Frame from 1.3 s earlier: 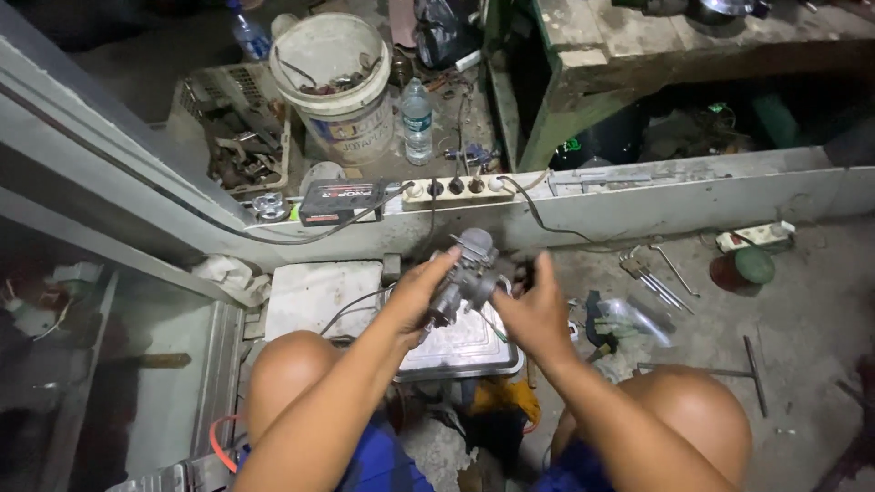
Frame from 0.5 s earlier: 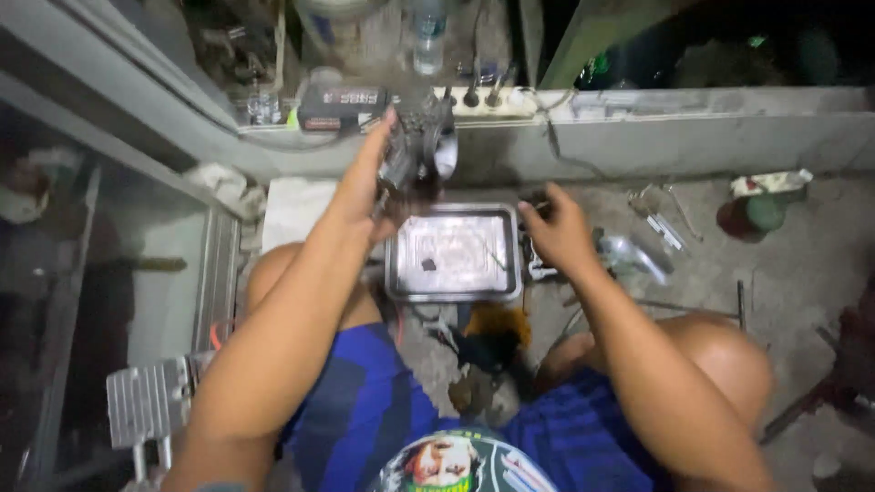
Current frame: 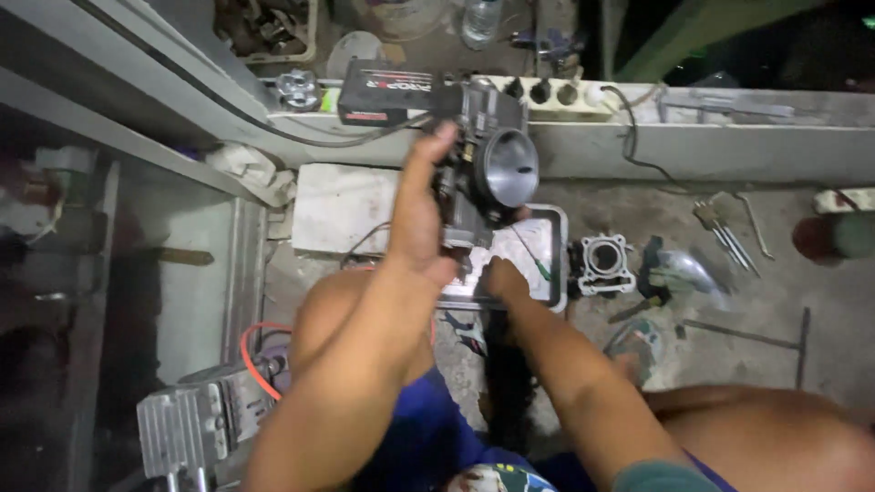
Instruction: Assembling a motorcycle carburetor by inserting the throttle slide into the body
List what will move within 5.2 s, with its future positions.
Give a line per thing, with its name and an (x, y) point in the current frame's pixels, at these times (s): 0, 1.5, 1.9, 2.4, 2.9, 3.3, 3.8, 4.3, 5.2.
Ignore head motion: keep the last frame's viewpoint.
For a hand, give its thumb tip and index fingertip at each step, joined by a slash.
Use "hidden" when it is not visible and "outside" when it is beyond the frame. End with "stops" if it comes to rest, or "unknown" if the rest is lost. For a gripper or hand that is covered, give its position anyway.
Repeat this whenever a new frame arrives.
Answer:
grey metal carburetor body: (481, 167) (446, 260) (444, 252) (442, 248) (445, 255) (445, 249) (445, 246) (450, 248) (456, 247)
left hand: (454, 121)/(491, 127) (446, 218)/(457, 248) (449, 214)/(457, 242) (449, 213)/(457, 239) (450, 218)/(457, 246) (446, 212)/(456, 241) (445, 210)/(454, 241) (453, 211)/(458, 240) (460, 216)/(456, 234)
right hand: (483, 268)/(489, 267) (473, 273)/(469, 267) (468, 288)/(464, 281) (485, 277)/(471, 265) (479, 282)/(467, 272) (478, 282)/(458, 275) (478, 280)/(459, 277) (479, 281)/(464, 276) (478, 278)/(468, 277)

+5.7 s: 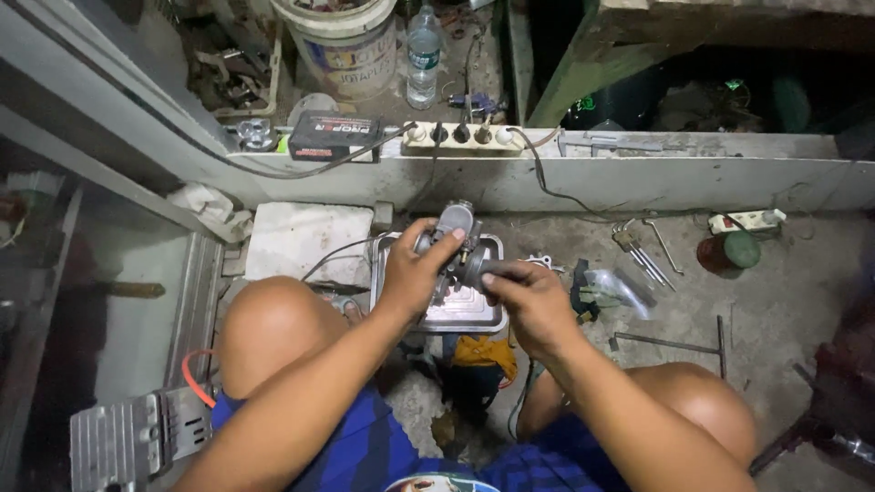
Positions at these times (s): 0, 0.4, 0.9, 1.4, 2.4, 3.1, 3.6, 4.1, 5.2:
grey metal carburetor body: (457, 250) (459, 239) (479, 230) (480, 231) (440, 320) (438, 318) (443, 315) (451, 314) (465, 338)
small dark piece of sandpaper: (498, 271) (500, 265) (511, 260) (515, 265) (465, 325) (456, 323) hidden hidden (488, 327)
left hand: (458, 233)/(444, 230) (474, 234)/(455, 217) (492, 240)/(467, 204) (489, 247)/(463, 202) (424, 305)/(448, 305) (424, 306)/(446, 301) (433, 305)/(459, 301) (436, 305)/(451, 295) (455, 320)/(471, 327)
right hand: (487, 281)/(484, 272) (479, 274)/(479, 268) (510, 263)/(509, 259) (505, 273)/(506, 267) (464, 369)/(456, 337) (488, 380)/(449, 329) (474, 399)/(462, 327) (475, 384)/(470, 331) (477, 322)/(491, 310)

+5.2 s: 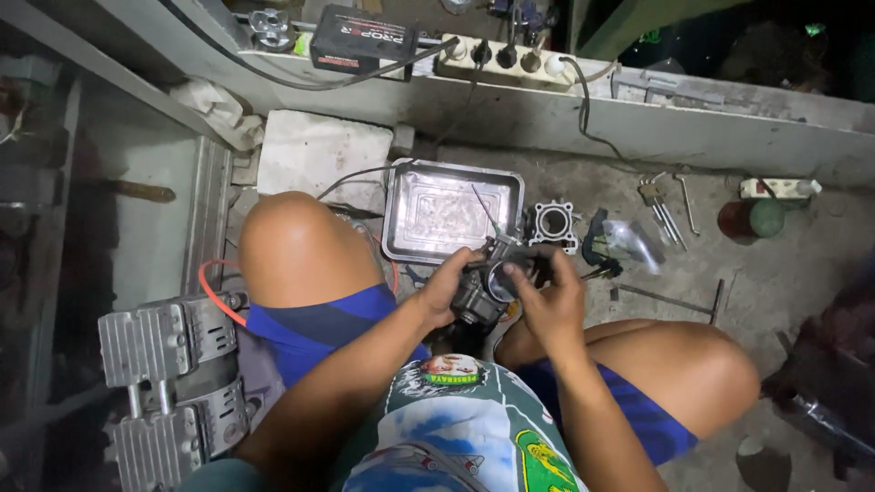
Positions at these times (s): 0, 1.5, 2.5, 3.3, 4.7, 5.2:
small dark piece of sandpaper: (517, 273) (522, 290) (522, 304) (522, 297) hidden hidden
left hand: (480, 260)/(494, 267) (490, 270)/(501, 269) (484, 277)/(501, 273) (488, 263)/(489, 252) (490, 267)/(483, 237) (488, 270)/(481, 235)
right hand: (506, 267)/(522, 257) (510, 294)/(522, 275) (515, 315)/(527, 299) (515, 305)/(530, 290) (500, 344)/(507, 297) (499, 335)/(504, 298)

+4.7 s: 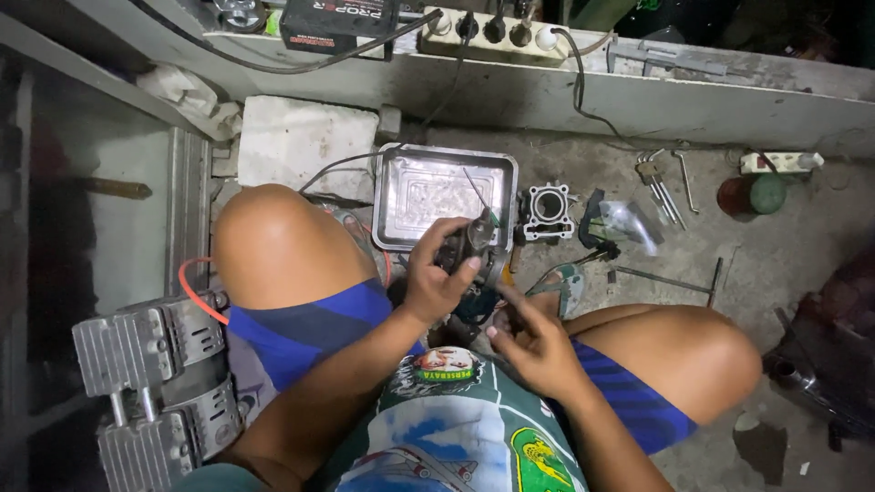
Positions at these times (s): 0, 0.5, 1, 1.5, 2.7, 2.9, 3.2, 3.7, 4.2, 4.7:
grey metal carburetor body: (473, 256) (469, 260) (464, 253) (464, 248) (460, 249) (457, 245) (461, 246) (479, 256) (458, 242) (466, 243)
left hand: (480, 257)/(471, 226) (477, 263)/(469, 225) (465, 253)/(456, 223) (467, 248)/(454, 220) (457, 240)/(456, 223) (456, 238)/(455, 223) (461, 237)/(459, 226) (494, 270)/(469, 227) (469, 231)/(461, 218) (478, 250)/(461, 221)
right hand: (493, 337)/(499, 287) (491, 328)/(495, 290) (482, 333)/(485, 277) (480, 340)/(484, 282) (468, 336)/(479, 268) (468, 339)/(481, 267) (470, 340)/(490, 269) (556, 314)/(515, 266) (464, 344)/(479, 274) (500, 324)/(499, 269)

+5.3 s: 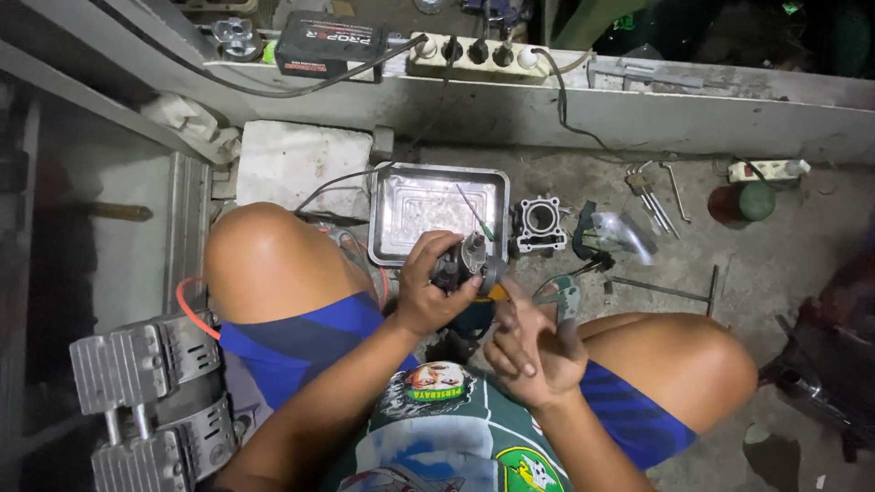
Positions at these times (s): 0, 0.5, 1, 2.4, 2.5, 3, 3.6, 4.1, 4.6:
grey metal carburetor body: (468, 264) (450, 260) (451, 261) (450, 264) (443, 254) (451, 259) (466, 271) stops
small dark piece of sandpaper: hidden hidden hidden hidden hidden (477, 286) (500, 283) (504, 282) (498, 277)
left hand: (475, 278)/(461, 237) (456, 259)/(450, 241) (463, 264)/(451, 241) (449, 256)/(446, 248) (444, 250)/(437, 233) (447, 244)/(449, 235) (472, 263)/(470, 251) (479, 264)/(474, 246) (472, 258)/(470, 250)
right hand: (572, 321)/(494, 266) (473, 345)/(473, 298) (463, 361)/(473, 288) (455, 366)/(468, 275) (458, 361)/(470, 273) (490, 298)/(471, 288) (491, 288)/(501, 282) (492, 283)/(490, 291) (486, 280)/(500, 294)

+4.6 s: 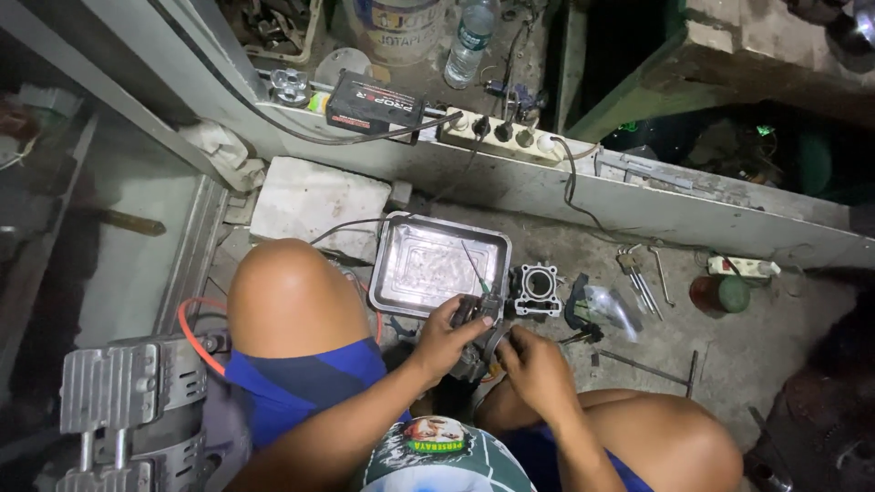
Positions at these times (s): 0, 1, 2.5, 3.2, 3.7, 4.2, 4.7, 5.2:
grey metal carburetor body: (481, 332) (524, 254) (545, 279) (534, 273) (535, 272) (529, 273) stops
small dark piece of sandpaper: (509, 342) (557, 262) (584, 283) (571, 291) (566, 297) (560, 295) hidden hidden
left hand: (488, 320)/(487, 312) (550, 233)/(529, 223) (553, 226)/(567, 235) (563, 289)/(551, 251) (564, 290)/(547, 246) (560, 283)/(544, 241) (560, 297)/(541, 248) (556, 285)/(543, 249)
right hand: (498, 343)/(509, 359) (542, 260)/(539, 264) (580, 277)/(580, 308) (549, 289)/(561, 314) (536, 296)/(547, 309) (530, 299)/(536, 305) (540, 303)/(537, 308) (536, 296)/(533, 308)

